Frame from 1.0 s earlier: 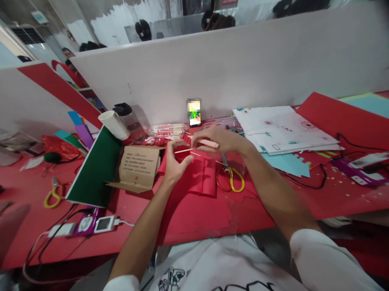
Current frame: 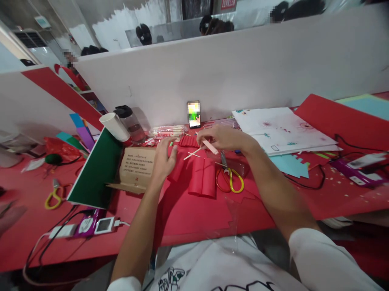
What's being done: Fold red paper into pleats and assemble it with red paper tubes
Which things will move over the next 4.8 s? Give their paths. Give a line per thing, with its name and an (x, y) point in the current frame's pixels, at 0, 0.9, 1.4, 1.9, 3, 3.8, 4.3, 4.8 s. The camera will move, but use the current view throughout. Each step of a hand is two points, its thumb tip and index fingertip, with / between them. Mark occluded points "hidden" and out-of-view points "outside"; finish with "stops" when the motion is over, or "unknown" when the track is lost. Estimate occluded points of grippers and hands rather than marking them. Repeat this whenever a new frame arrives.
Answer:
thin wooden stick: (194, 153) (191, 142) (185, 136) stops
pink utility knife: (210, 146) (216, 135) hidden hidden hidden hidden hidden hidden
left hand: (178, 146)/(178, 140) (189, 160)/(191, 147) (187, 154)/(186, 142) stops
right hand: (206, 146)/(201, 148) (213, 132)/(202, 131) (220, 146)/(215, 149) (213, 156)/(210, 157) (212, 153)/(209, 152) (218, 127)/(218, 126) unknown

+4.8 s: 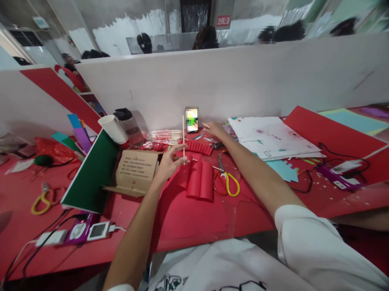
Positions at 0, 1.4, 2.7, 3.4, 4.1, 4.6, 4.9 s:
left hand: (188, 158)/(186, 146) (191, 156)/(189, 154) (183, 154)/(178, 144) (180, 153)/(179, 149) (172, 165)/(169, 149) (187, 162)/(184, 149) (196, 166)/(191, 147)

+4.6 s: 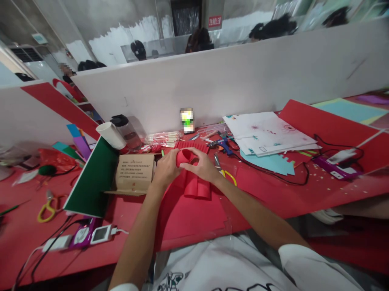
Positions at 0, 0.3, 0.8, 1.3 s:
red paper tube: (182, 158) (186, 156) (171, 155) (166, 156)
left hand: (183, 163)/(180, 151) (191, 166)/(186, 148) (174, 149)/(176, 150) (165, 146)/(174, 151)
right hand: (181, 165)/(181, 151) (188, 154)/(189, 143) (208, 140)/(209, 137) (221, 143)/(226, 141)

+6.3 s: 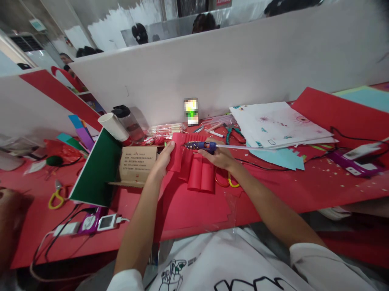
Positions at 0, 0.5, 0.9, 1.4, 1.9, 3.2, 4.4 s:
blue hot glue gun: (203, 146) (203, 147) (201, 150) (198, 157) (196, 161) (208, 139) (203, 146)
right hand: (198, 150)/(206, 151) (198, 150)/(207, 153) (196, 154)/(206, 156) (195, 161)/(203, 161) (194, 168)/(201, 165) (204, 141)/(205, 143) (200, 149)/(204, 153)

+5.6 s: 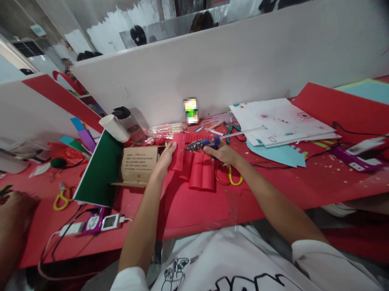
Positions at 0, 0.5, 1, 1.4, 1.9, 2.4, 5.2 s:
red paper tube: (186, 166) (186, 166) (186, 166) (186, 166) (186, 166) (186, 166) (206, 150)
blue hot glue gun: (205, 144) (218, 131) (224, 134) (229, 129) (231, 130) stops
right hand: (202, 147)/(205, 153) (213, 146)/(215, 144) (222, 142)/(232, 141) (228, 137)/(236, 133) (233, 137)/(238, 134) (197, 152)/(197, 139) (202, 135)/(200, 134)

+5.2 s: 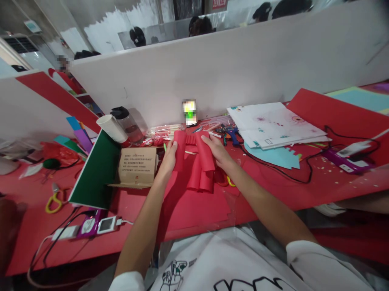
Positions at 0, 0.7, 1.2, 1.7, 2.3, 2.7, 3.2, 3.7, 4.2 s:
red paper tube: (205, 151) (199, 152) (199, 151) (198, 152) (198, 151) (201, 143) (196, 146) (193, 149) (194, 151)
right hand: (201, 136)/(199, 136) (197, 140)/(200, 130) (196, 140)/(200, 131) (195, 141)/(199, 132) (195, 142)/(199, 128) (196, 152)/(194, 133) (193, 158)/(188, 138) (191, 159)/(187, 138) (184, 168)/(186, 137)

